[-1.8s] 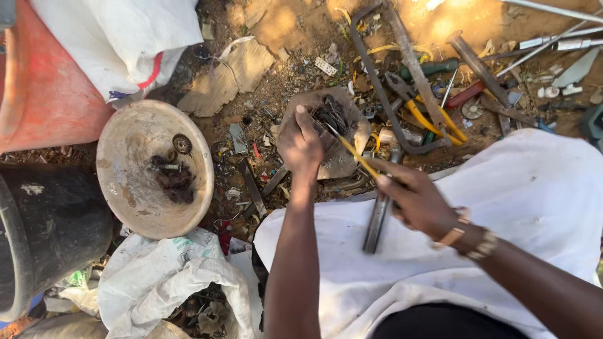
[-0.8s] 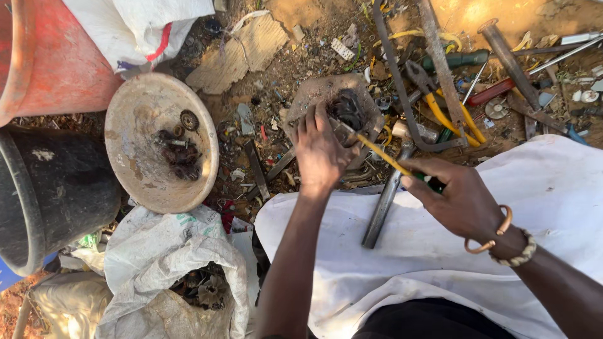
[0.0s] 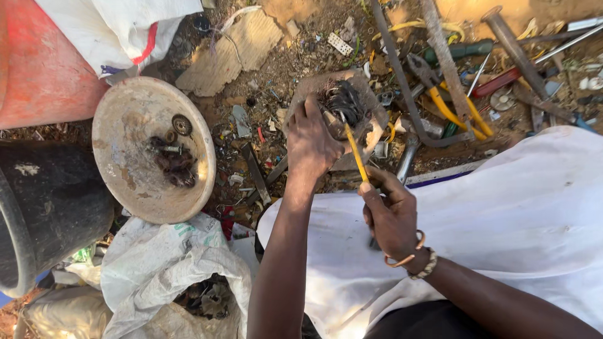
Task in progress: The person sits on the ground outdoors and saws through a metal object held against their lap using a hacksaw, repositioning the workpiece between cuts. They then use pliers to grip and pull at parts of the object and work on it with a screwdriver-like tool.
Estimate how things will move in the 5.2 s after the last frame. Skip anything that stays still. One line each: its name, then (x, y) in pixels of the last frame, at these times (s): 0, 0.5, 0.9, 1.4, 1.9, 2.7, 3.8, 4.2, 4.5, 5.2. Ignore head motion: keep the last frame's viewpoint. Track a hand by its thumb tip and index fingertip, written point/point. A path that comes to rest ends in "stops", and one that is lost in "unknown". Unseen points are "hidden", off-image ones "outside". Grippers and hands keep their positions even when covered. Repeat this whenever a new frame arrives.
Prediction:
screwdriver with yellow shaft and green handle: (362, 171) (381, 173) (380, 164) (379, 162) (348, 169) (561, 71) stops
rusty hacksaw: (422, 70) (422, 70) (422, 70) (422, 70) (422, 70) (419, 56) (360, 114) (362, 118) (342, 132) (342, 103)
left hand: (337, 128)/(312, 99) (332, 108)/(315, 88) (309, 90)/(320, 106) (313, 95)/(316, 95) (313, 95)/(316, 101) (309, 91)/(305, 91) (309, 101)/(316, 99) (310, 101)/(317, 99) (312, 103)/(318, 101) (325, 94)/(307, 89)
right hand: (361, 188)/(361, 172) (387, 187)/(384, 167) (386, 177)/(385, 156) (379, 179)/(375, 159) (351, 180)/(352, 169) (455, 103)/(479, 87) (426, 179)/(415, 164) (425, 187)/(421, 163) (395, 210)/(393, 179) (405, 170)/(402, 142)

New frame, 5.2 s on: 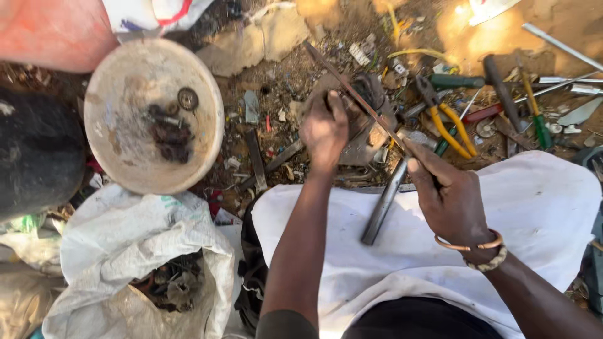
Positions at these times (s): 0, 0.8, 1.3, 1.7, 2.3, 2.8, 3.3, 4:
metal motor stator with dark wire windings: (357, 105) (347, 121) (349, 119) (345, 123) (345, 123) (346, 122) stops
rusty hacksaw: (360, 102) (378, 122) (393, 137) (387, 127) (347, 78) (348, 86) (370, 112) (347, 81)
left hand: (341, 95)/(325, 87) (347, 138)/(327, 95) (344, 148)/(324, 99) (340, 149)/(319, 96) (324, 140)/(323, 101) (342, 153)/(324, 100) (353, 159)/(326, 101) (345, 153)/(325, 100)
right hand: (412, 166)/(411, 142) (426, 167)/(415, 154) (447, 181)/(433, 168) (435, 163)/(423, 148) (399, 132)/(393, 139) (403, 127)/(396, 140) (421, 155)/(410, 152) (394, 110)/(394, 129)

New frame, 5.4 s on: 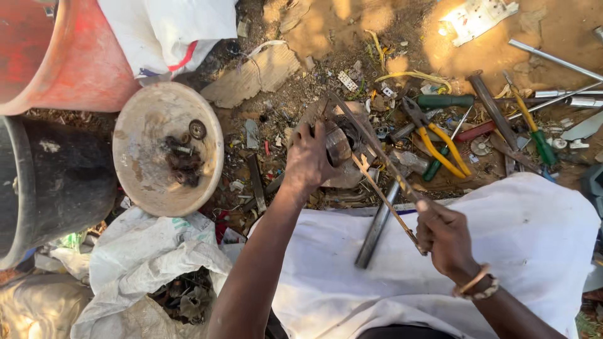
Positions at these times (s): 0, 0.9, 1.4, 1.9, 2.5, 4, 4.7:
metal motor stator with dark wire windings: (338, 141) (337, 143) (339, 143) (335, 142) (343, 141) (349, 131) hidden
rusty hacksaw: (373, 164) (380, 153) (382, 144) (376, 148) (548, 74) (509, 81) (509, 81)
left hand: (344, 177)/(315, 125) (312, 165)/(314, 121) (331, 173)/(315, 122) (336, 171)/(313, 125) (349, 169)/(321, 119) (355, 162)/(337, 110) (364, 141)/(345, 106)
right hand: (423, 198)/(410, 193) (438, 185)/(423, 178) (441, 156)/(429, 160) (432, 200)/(421, 180) (537, 91)/(539, 81) (371, 133)/(367, 124) (339, 132)/(349, 97)

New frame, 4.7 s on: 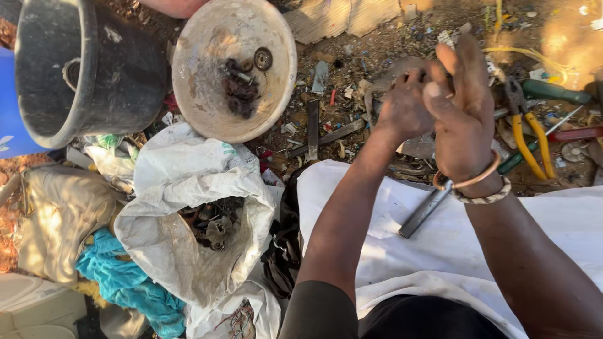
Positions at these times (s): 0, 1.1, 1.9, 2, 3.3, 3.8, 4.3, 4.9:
yellow-handled pliers: (524, 121) (524, 121) (524, 121) (524, 121) (524, 121) (524, 121) (524, 121) (536, 127)
left hand: (445, 116)/(438, 72) (444, 84)/(427, 79) (434, 80)/(421, 66) (433, 78)/(419, 65) (435, 75)/(424, 83) (426, 81)/(419, 77) (421, 80)/(417, 81) (421, 77)/(418, 73)
right hand: (455, 91)/(480, 55) (450, 95)/(457, 75) (431, 84)/(441, 71) (436, 85)/(441, 75) (442, 89)/(442, 83) (439, 88)/(435, 83) (541, 143)/(553, 145) (517, 156)/(527, 141)

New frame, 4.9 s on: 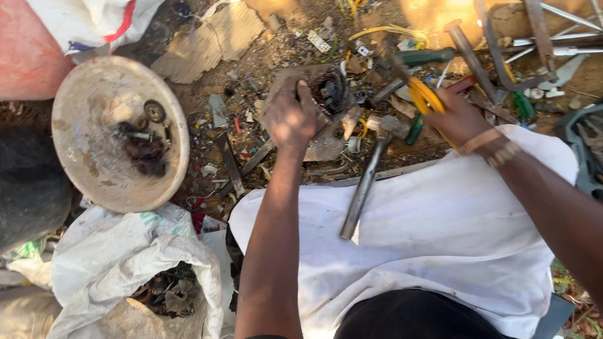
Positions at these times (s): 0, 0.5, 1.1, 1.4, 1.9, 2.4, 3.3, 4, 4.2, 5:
metal motor stator with dark wire windings: (324, 96) (327, 94) (335, 96) (336, 94) (334, 95) (334, 103) (320, 106) (311, 106) stops
yellow-handled pliers: (420, 90) (364, 137) (342, 133) (344, 133) (339, 134) (388, 143) (446, 59) (442, 66) stops
left hand: (299, 81)/(299, 77) (303, 82)/(301, 77) (305, 83)/(304, 80) (306, 82)/(305, 78) (311, 79)/(304, 63) (320, 86)/(320, 82) (285, 64)/(284, 68) (303, 128)/(273, 127) (305, 131)/(274, 131) (351, 297)/(341, 278)
right hand: (415, 123)/(421, 104) (381, 165)/(379, 132) (332, 154)/(344, 128) (335, 158)/(340, 143) (334, 160)/(333, 155) (411, 159)/(415, 161) (442, 81)/(458, 69) (354, 131)/(360, 125) (363, 122)/(360, 119) (293, 155)/(283, 138)

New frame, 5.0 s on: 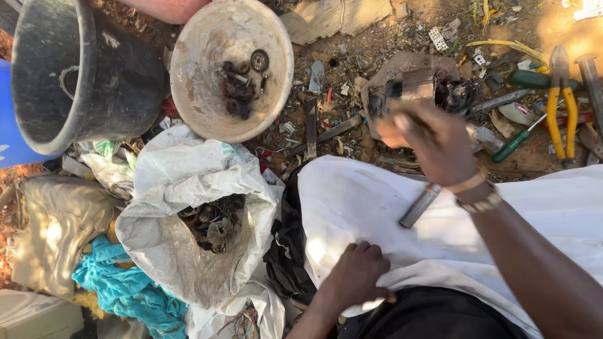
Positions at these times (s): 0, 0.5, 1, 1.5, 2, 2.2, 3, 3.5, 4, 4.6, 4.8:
metal motor stator with dark wire windings: (418, 91) (418, 91) (435, 99) (424, 98) (430, 85) (427, 89) stops
left hand: (392, 286)/(387, 266) (367, 316)/(373, 311) (406, 127)/(423, 78) (421, 126)/(411, 85) (413, 98)/(411, 67) (413, 92)/(414, 67) (421, 123)/(415, 69) (415, 135)/(415, 71) (420, 136)/(418, 74) (422, 133)/(420, 64) (419, 134)/(419, 70)
right hand: (402, 128)/(393, 112) (499, 186)/(491, 179) (446, 112)/(464, 97) (434, 74)/(455, 92) (443, 84)/(453, 74) (433, 108)/(450, 89) (464, 99)/(458, 80) (465, 133)/(456, 115) (456, 142)/(453, 131) (442, 155)/(435, 157) (456, 165)/(453, 140)

